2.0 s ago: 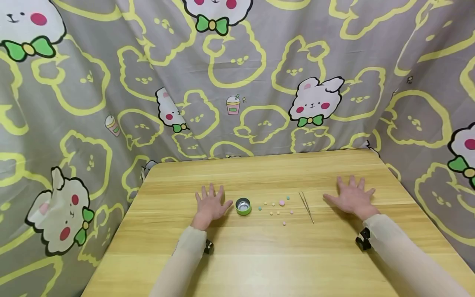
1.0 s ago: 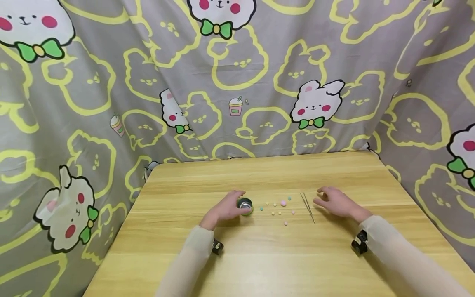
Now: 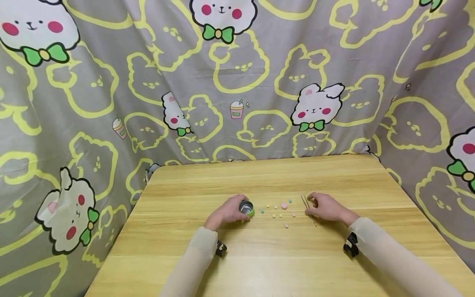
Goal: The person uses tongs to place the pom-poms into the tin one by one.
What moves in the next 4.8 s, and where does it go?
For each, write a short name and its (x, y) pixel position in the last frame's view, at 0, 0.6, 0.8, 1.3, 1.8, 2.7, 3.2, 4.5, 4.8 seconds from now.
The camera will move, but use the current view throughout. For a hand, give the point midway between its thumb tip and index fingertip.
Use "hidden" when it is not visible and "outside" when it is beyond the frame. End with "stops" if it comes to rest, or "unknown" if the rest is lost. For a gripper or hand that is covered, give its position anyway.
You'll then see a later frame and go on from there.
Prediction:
metal tweezers: (308, 209) (308, 205) (308, 205) (312, 202) (316, 202) (310, 207) (306, 210) (304, 210) (303, 207)
right hand: (307, 206) (308, 205) (310, 205) (315, 205) (319, 205) (310, 210) (308, 213) (307, 213) (305, 210)

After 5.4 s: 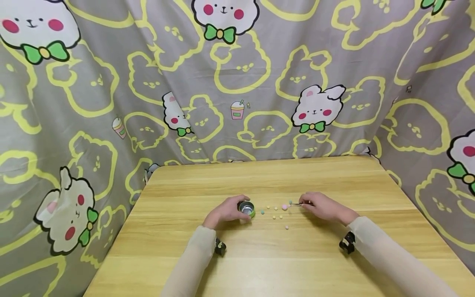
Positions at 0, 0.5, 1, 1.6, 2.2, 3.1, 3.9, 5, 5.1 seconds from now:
metal tweezers: (301, 204) (295, 200) (285, 197) (273, 197) (266, 198) (261, 200) (259, 201) (290, 202) (294, 204)
small pink pom-pom: (290, 205) (285, 201) (275, 198) (263, 198) (255, 200) (251, 204) hidden hidden hidden
right hand: (302, 207) (296, 202) (286, 200) (274, 199) (267, 201) (262, 203) (260, 204) (290, 206) (293, 208)

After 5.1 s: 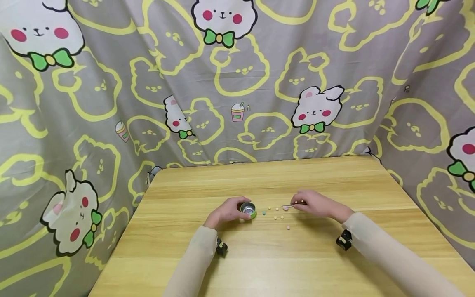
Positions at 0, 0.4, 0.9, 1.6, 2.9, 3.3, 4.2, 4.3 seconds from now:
metal tweezers: (294, 204) (301, 213) (299, 221) (298, 222) (301, 214) (299, 208) (291, 199) (289, 198)
small pink pom-pom: (288, 228) (288, 228) (288, 228) (288, 228) (290, 217) (289, 211) (280, 202) (279, 201)
right hand: (293, 208) (300, 217) (301, 225) (299, 227) (301, 217) (300, 211) (292, 202) (290, 202)

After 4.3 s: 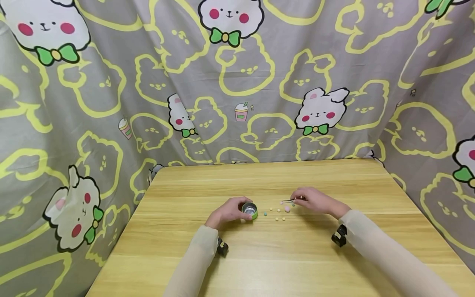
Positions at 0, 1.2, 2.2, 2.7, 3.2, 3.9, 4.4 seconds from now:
metal tweezers: (292, 200) (276, 196) (266, 199) (263, 201) (261, 202) (271, 195) (287, 192)
small pink pom-pom: (281, 202) (265, 199) (255, 203) (252, 206) hidden hidden hidden
right hand: (293, 203) (276, 200) (266, 202) (263, 204) (261, 205) (271, 198) (288, 195)

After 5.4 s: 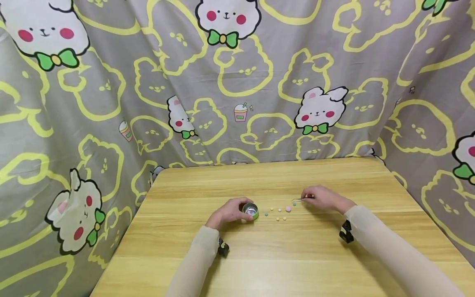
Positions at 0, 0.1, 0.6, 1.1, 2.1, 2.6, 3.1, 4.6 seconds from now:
metal tweezers: (304, 198) (304, 198) (305, 200) (306, 200) (307, 202) (305, 199) (299, 196) (275, 195)
small teal pom-pom: (294, 204) (294, 204) (294, 204) (294, 204) (297, 203) (294, 200) (289, 198) (265, 197)
right hand: (304, 201) (305, 202) (307, 204) (307, 203) (309, 204) (306, 202) (300, 199) (276, 198)

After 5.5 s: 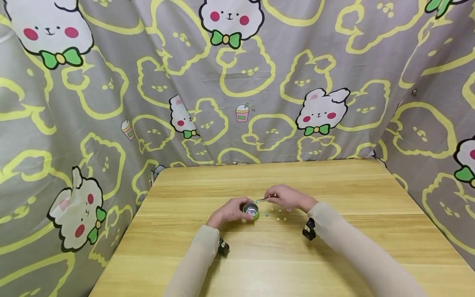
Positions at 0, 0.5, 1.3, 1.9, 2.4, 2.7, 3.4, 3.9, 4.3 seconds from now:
metal tweezers: (266, 198) (263, 202) (261, 203) (263, 199) (276, 194) (284, 193) (297, 200) (300, 202) (300, 204)
right hand: (266, 202) (263, 205) (261, 206) (264, 202) (276, 197) (284, 196) (298, 203) (301, 206) (301, 207)

